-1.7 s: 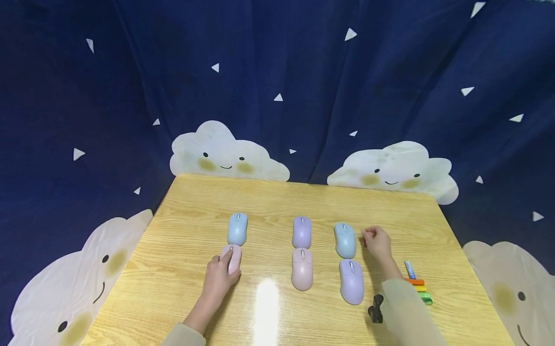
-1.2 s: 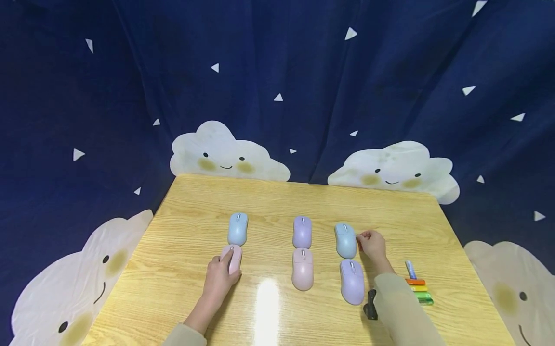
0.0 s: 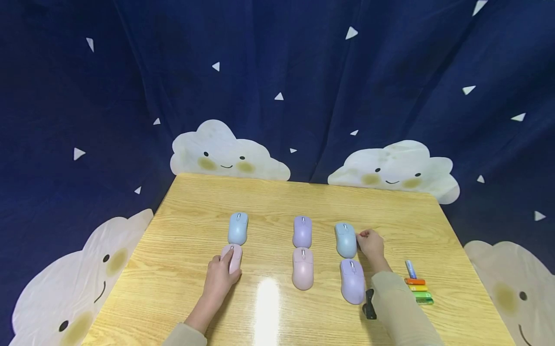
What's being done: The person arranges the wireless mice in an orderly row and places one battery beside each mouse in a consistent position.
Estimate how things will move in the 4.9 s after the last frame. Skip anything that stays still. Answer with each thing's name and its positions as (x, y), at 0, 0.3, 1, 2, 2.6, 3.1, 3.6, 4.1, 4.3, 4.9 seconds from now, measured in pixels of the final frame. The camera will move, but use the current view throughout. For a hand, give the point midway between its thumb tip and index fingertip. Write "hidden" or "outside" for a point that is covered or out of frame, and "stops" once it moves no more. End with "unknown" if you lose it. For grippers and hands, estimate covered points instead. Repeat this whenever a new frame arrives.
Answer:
dark green battery: (425, 300) (425, 300) (425, 300) (425, 300) (419, 301) (418, 300) (419, 303) (418, 304) (417, 303) (403, 264)
right hand: (362, 236) (362, 236) (368, 233) (419, 286) (421, 305) (419, 304) (417, 305) (416, 305) (416, 305) (404, 264)

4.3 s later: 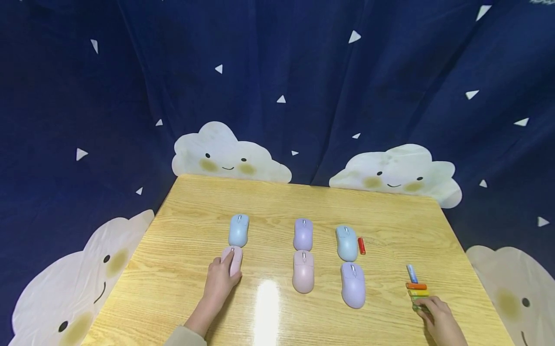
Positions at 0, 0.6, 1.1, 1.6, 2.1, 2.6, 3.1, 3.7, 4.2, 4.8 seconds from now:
dark green battery: (419, 308) (404, 268) (364, 231) (334, 222) (322, 226) (317, 232) (317, 232) stops
right hand: (418, 310) (405, 268) (365, 231) (334, 222) (323, 226) (319, 233) (318, 234) (319, 233) (319, 232) (325, 223)

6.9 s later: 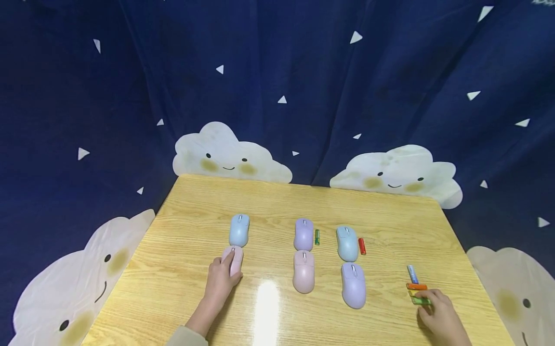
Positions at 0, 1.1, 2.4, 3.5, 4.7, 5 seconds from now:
light green battery: (421, 301) (418, 303) (378, 258) (280, 215) (259, 226) (257, 229)
right hand: (418, 303) (419, 304) (380, 256) (282, 216) (261, 226) (260, 227)

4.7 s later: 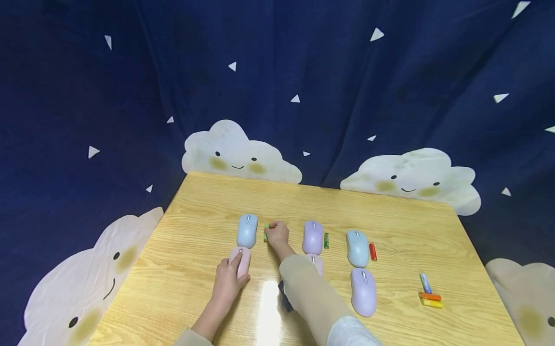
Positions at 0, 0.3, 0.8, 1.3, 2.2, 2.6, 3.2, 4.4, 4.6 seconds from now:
right hand: (269, 227) (268, 228) (268, 228) (267, 228) (270, 226) (273, 228) (322, 239) (426, 292) (429, 300)

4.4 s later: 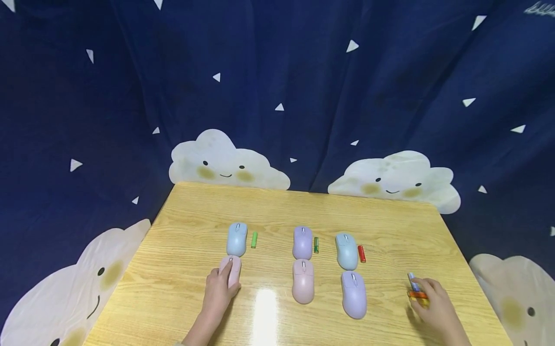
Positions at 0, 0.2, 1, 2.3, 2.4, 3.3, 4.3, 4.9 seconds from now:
yellow battery: (421, 302) (421, 302) (416, 302) (403, 278) (397, 274) (372, 279) (370, 283) (371, 286)
right hand: (413, 290) (416, 297) (414, 302) (402, 276) (397, 271) (373, 280) (372, 283) (374, 278)

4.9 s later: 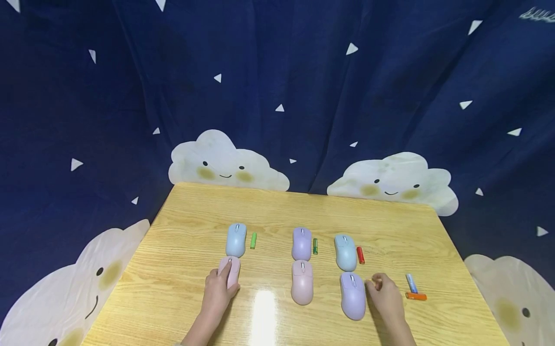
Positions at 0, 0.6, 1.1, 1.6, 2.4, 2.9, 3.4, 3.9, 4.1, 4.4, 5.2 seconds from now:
orange battery: (416, 296) (416, 296) (416, 296) (414, 297) (411, 300) (408, 291) (393, 268) (362, 258) (351, 258) (337, 262) (320, 275)
right hand: (373, 279) (395, 282) (408, 295) (409, 297) (408, 300) (407, 291) (391, 267) (361, 257) (351, 257) (337, 262) (321, 275)

